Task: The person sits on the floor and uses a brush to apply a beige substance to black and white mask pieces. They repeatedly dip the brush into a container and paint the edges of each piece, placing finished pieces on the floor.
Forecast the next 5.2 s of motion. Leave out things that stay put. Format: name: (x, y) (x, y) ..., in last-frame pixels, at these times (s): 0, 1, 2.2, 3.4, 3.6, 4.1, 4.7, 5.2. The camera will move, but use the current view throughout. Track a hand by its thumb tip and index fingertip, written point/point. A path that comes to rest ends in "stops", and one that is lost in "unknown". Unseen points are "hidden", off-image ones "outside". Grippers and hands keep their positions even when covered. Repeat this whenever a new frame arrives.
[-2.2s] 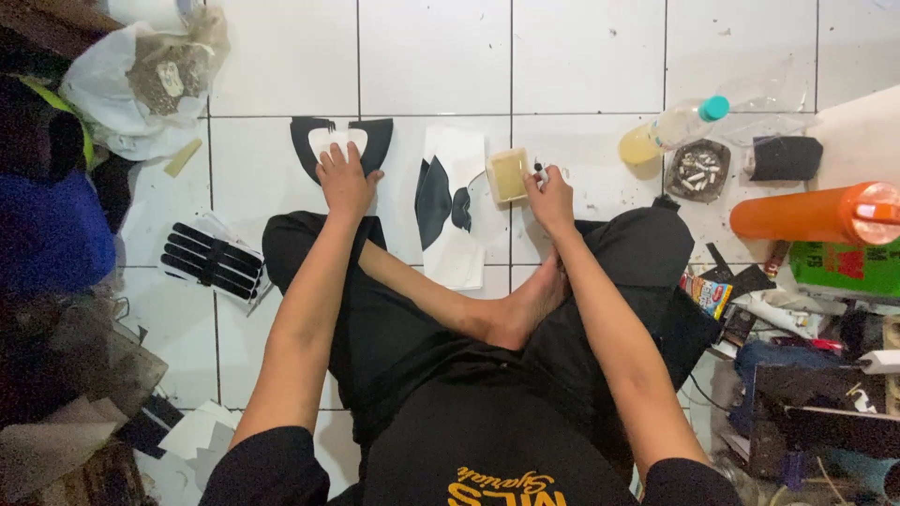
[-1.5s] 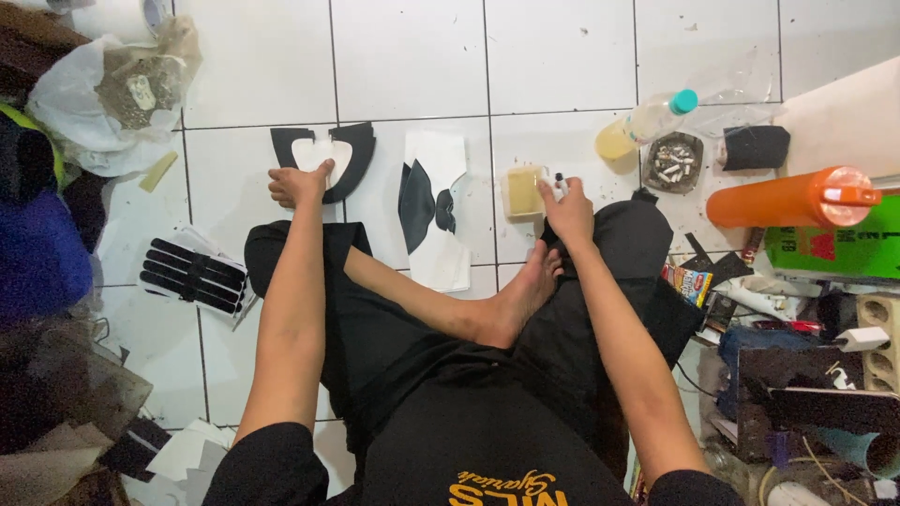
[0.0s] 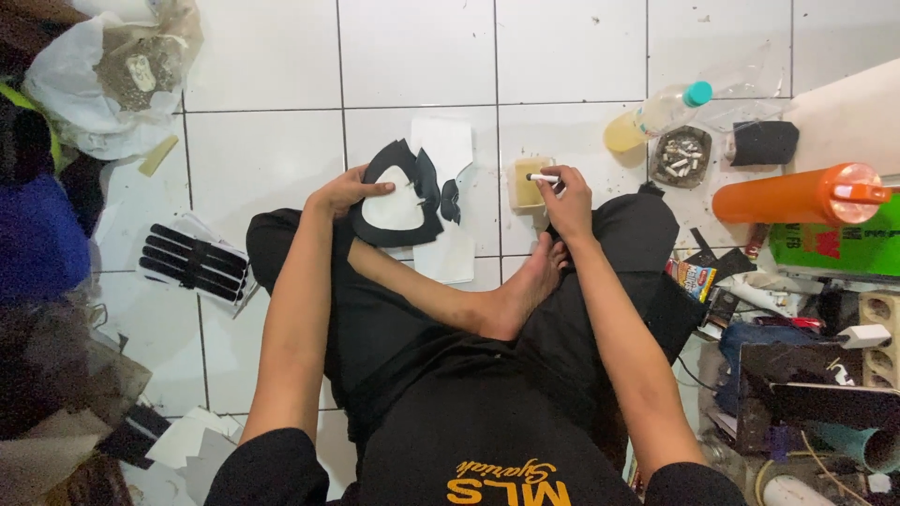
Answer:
white-handled brush: (544, 177) (532, 180) (548, 204) (577, 228) (571, 237) (580, 235) (576, 252) (574, 269)
black and white mask piece: (394, 197) (439, 224) (434, 218) (479, 291) (479, 294) (479, 300) (480, 298) (477, 307)
stack of black and white mask pieces: (394, 201) (439, 228) (444, 256) hidden hidden hidden hidden hidden
left hand: (399, 190)/(395, 174) (438, 212)/(436, 172) (437, 203)/(434, 199) (504, 238)/(516, 239) (509, 243)/(519, 242) (503, 248)/(512, 252) (505, 243)/(514, 246) (501, 239)/(507, 247)
right hand: (537, 181)/(543, 172) (529, 186)/(534, 178) (542, 201)/(548, 207) (573, 231)/(572, 217) (561, 239)/(559, 224) (563, 236)/(567, 218) (558, 259)/(555, 240) (560, 276)/(551, 263)

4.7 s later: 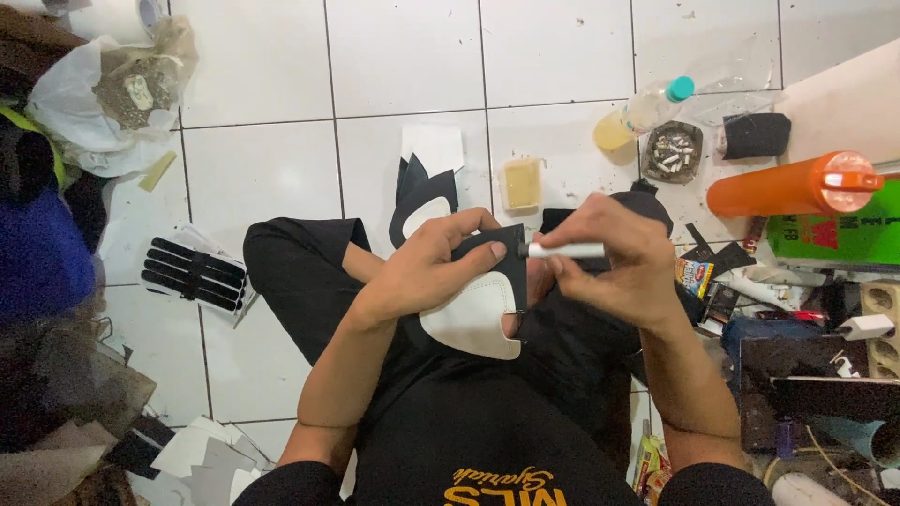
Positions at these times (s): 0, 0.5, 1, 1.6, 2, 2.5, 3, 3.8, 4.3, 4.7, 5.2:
white-handled brush: (562, 250) (561, 267) (553, 306) (565, 235) (552, 232) (527, 240) (516, 230) (512, 261) (472, 257) (477, 253) (534, 191)
black and white mask piece: (472, 299) (471, 309) (469, 307) (463, 337) (463, 314) (453, 264) (450, 265) (435, 224) (433, 191) (450, 193) (414, 188)
left hand: (495, 244)/(504, 247) (491, 240)/(498, 248) (485, 224)/(490, 232) (497, 262)/(513, 260) (496, 241)/(510, 240) (469, 194)/(476, 203) (465, 194)/(472, 204) (447, 167)/(453, 168) (356, 185)/(424, 172) (456, 213)/(464, 205) (432, 200)/(421, 180)
right hand: (546, 258)/(541, 239) (548, 275)/(538, 261) (535, 310)/(529, 306) (551, 242)/(543, 232) (536, 234)/(530, 227) (516, 242)/(509, 234) (504, 236)/(499, 223) (507, 266)/(499, 267) (466, 263)/(458, 256) (471, 259)/(465, 251) (528, 194)/(532, 188)

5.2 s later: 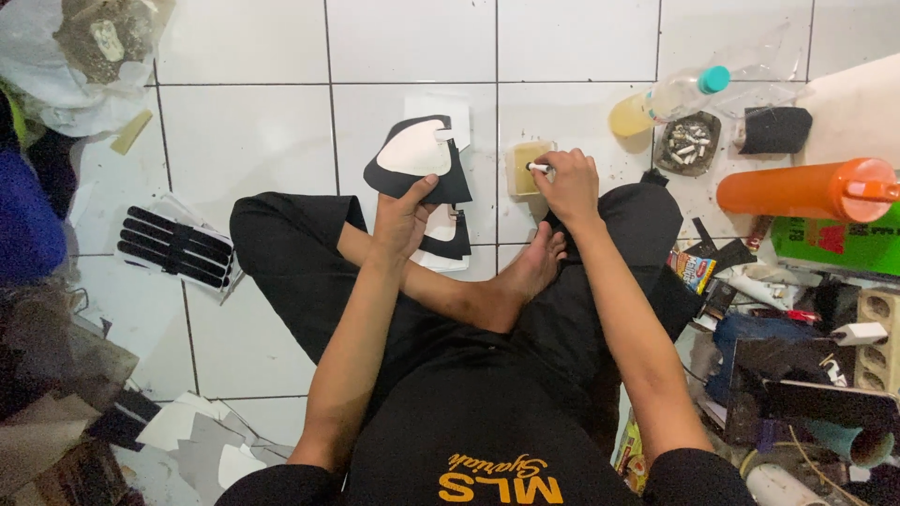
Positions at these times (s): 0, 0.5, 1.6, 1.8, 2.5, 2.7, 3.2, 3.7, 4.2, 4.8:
white-handled brush: (540, 167) (542, 169) (575, 153) (556, 164) (583, 172) (589, 173) (592, 174) (577, 215) (572, 234) (586, 205)
black and white mask piece: (418, 159) (412, 149) (447, 160) (462, 172) (492, 169) (500, 167) (498, 166) (489, 163) (493, 165) (499, 163)
left hand: (437, 174)/(425, 150) (440, 175)/(426, 140) (470, 187)/(458, 154) (484, 193)/(476, 160) (512, 198)/(508, 160) (513, 200)/(508, 162) (513, 197)/(511, 168) (511, 189)/(509, 164) (516, 187)/(508, 159) (515, 196)/(514, 165)
right hand: (533, 170)/(537, 164) (537, 174)/(541, 166) (566, 159)/(573, 146) (547, 176)/(555, 159) (576, 168)/(578, 166) (579, 168)/(583, 167) (575, 175)/(584, 170) (564, 215)/(567, 206) (556, 241)/(559, 230) (573, 207)/(574, 197)

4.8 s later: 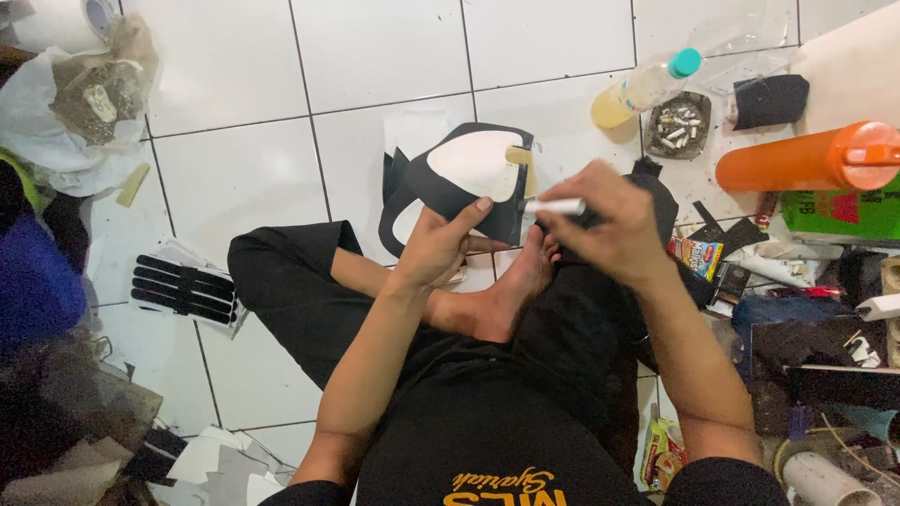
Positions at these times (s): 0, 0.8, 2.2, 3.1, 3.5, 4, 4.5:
white-handled brush: (553, 207) (543, 161) (522, 158) (518, 162) (527, 184) (541, 173) (545, 146)
black and white mask piece: (472, 171) (432, 11) (452, 28) stops
black and white mask piece: (405, 222) (405, 222) (405, 222) (405, 222) (418, 216) (396, 194) (386, 214)
left hand: (489, 203)/(488, 171) (445, 20)/(435, 18) (441, 201)/(416, 164) (441, 201)/(421, 168) (437, 194)/(420, 163) (439, 162)/(436, 161) (467, 167)/(479, 171)
right hand: (540, 211)/(540, 200) (539, 160)/(539, 161) (515, 164)/(521, 155) (512, 168)/(519, 162) (521, 190)/(525, 182) (535, 179)/(539, 171) (537, 144)/(534, 141)

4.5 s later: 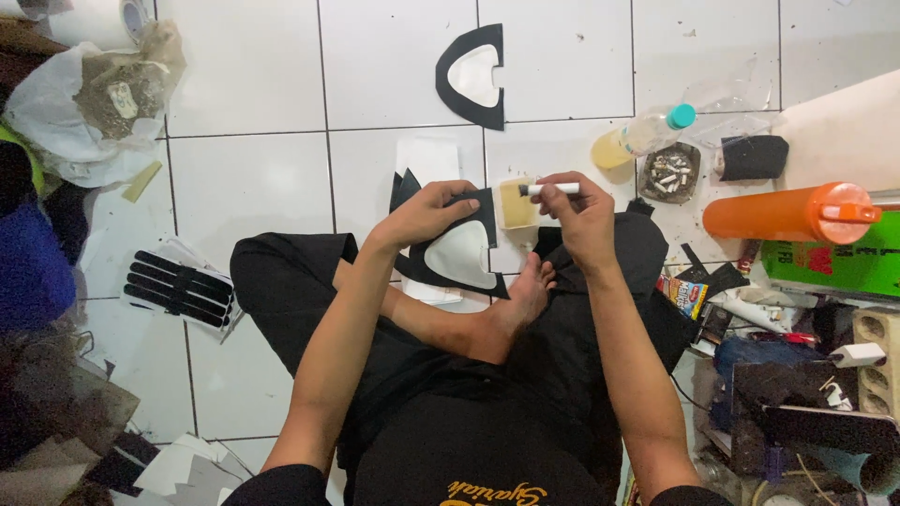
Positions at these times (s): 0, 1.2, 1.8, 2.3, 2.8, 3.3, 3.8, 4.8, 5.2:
white-handled brush: (550, 188) (531, 221) (529, 207) (531, 253) (526, 245) (522, 198) (521, 245) (531, 219) (533, 218)
black and white mask piece: (458, 249) (469, 260) (465, 274) (459, 265) (461, 257) (458, 279) (459, 263) (459, 279) (461, 286)
left hand: (475, 202)/(486, 206) (484, 205)/(484, 213) (489, 217)/(490, 226) (476, 200)/(476, 211) (477, 195)/(479, 204) (487, 220)/(496, 225) (472, 196)/(476, 206) (485, 209)/(488, 219) (489, 218)/(500, 221)
right hand: (543, 186)/(540, 183) (513, 223)/(514, 215) (515, 207)/(516, 199) (515, 255)/(512, 248) (509, 246)/(505, 238) (510, 200)/(512, 192) (504, 247)/(501, 239) (518, 221)/(520, 216) (517, 219)/(519, 212)

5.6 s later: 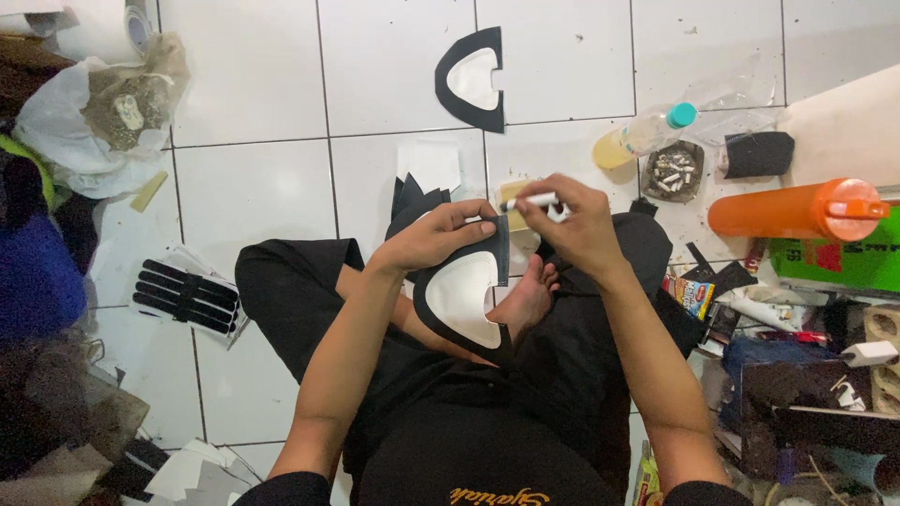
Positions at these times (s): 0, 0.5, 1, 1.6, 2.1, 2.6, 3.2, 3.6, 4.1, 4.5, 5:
white-handled brush: (530, 201) (523, 304) (484, 263) (515, 198) (536, 201) (532, 226) (536, 223) (543, 212) (535, 208) (548, 204) (526, 234)
black and white mask piece: (461, 292) (452, 243) (442, 215) (389, 223) (391, 209) (408, 204) (419, 196) (425, 198) (451, 210) (452, 210) (439, 202)
left hand: (491, 222)/(501, 225) (458, 174)/(464, 180) (456, 242)/(466, 218) (411, 231)/(411, 212) (424, 227)/(414, 200) (439, 228)/(423, 198) (450, 219)/(433, 186) (457, 217)/(429, 181) (483, 232)/(451, 190) (487, 235)/(456, 194) (472, 229)/(438, 190)
right hand: (517, 204)/(521, 198) (514, 309)/(509, 309) (476, 266)/(472, 262) (510, 203)/(513, 196) (525, 209)/(532, 202) (527, 220)/(538, 229) (527, 221)/(541, 224) (532, 215)/(544, 213) (523, 216)/(531, 198) (536, 205)/(542, 193) (523, 238)/(525, 230)

